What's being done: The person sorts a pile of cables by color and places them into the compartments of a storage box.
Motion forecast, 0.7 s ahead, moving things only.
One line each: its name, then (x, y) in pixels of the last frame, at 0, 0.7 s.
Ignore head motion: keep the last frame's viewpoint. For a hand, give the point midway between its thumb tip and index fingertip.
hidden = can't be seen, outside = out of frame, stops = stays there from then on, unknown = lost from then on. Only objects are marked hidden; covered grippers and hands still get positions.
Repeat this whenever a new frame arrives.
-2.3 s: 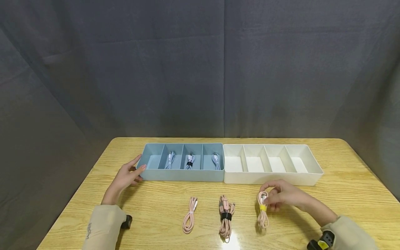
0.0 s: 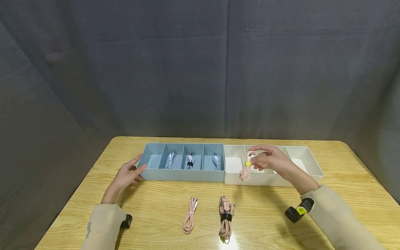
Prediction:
pink cable with yellow tie: (248, 166) (241, 156)
right hand: (248, 154) (243, 146)

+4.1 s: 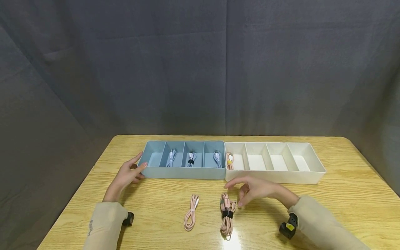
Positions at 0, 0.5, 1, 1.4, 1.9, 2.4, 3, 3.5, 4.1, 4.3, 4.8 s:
pink cable with black strap: (227, 215) (227, 215) (227, 215) (226, 216) (226, 216) (227, 216) (231, 209) (233, 202) (240, 193) (241, 190) (248, 180)
right hand: (231, 192) (227, 198) (225, 200) (225, 200) (226, 199) (227, 198) (230, 190) (234, 185) (240, 178) (242, 175) (248, 167)

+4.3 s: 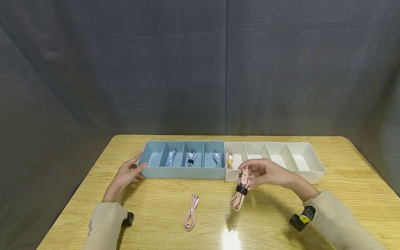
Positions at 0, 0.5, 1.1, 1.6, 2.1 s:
pink cable with black strap: (241, 190) (247, 180) (253, 169) (258, 159) (264, 153)
right hand: (242, 175) (248, 166) (254, 156) (260, 149) (265, 143)

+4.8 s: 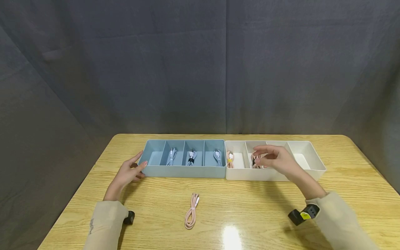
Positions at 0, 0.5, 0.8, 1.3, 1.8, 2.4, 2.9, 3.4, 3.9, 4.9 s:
right hand: (252, 154) (244, 164) (238, 170) (228, 178) (214, 185) (200, 189) (195, 194) (196, 196) (197, 198) (199, 195)

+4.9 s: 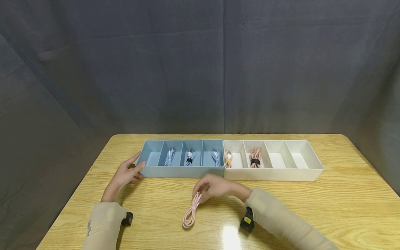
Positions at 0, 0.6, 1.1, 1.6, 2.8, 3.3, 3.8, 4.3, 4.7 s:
pink cable with white tie: (193, 209) (196, 205) (200, 202) (205, 196) (220, 184) (227, 176) (236, 170) (244, 166) (251, 164)
right hand: (198, 195) (203, 192) (209, 192) (216, 188) (232, 181) (238, 176) (245, 171) (252, 169) (258, 167)

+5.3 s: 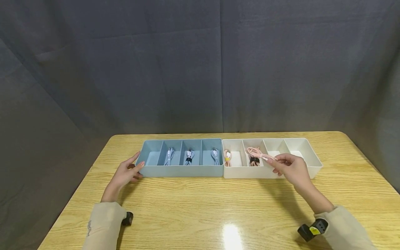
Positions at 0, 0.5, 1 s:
pink cable with white tie: (261, 155) (271, 148) (277, 146)
right hand: (267, 159) (275, 152) (281, 151)

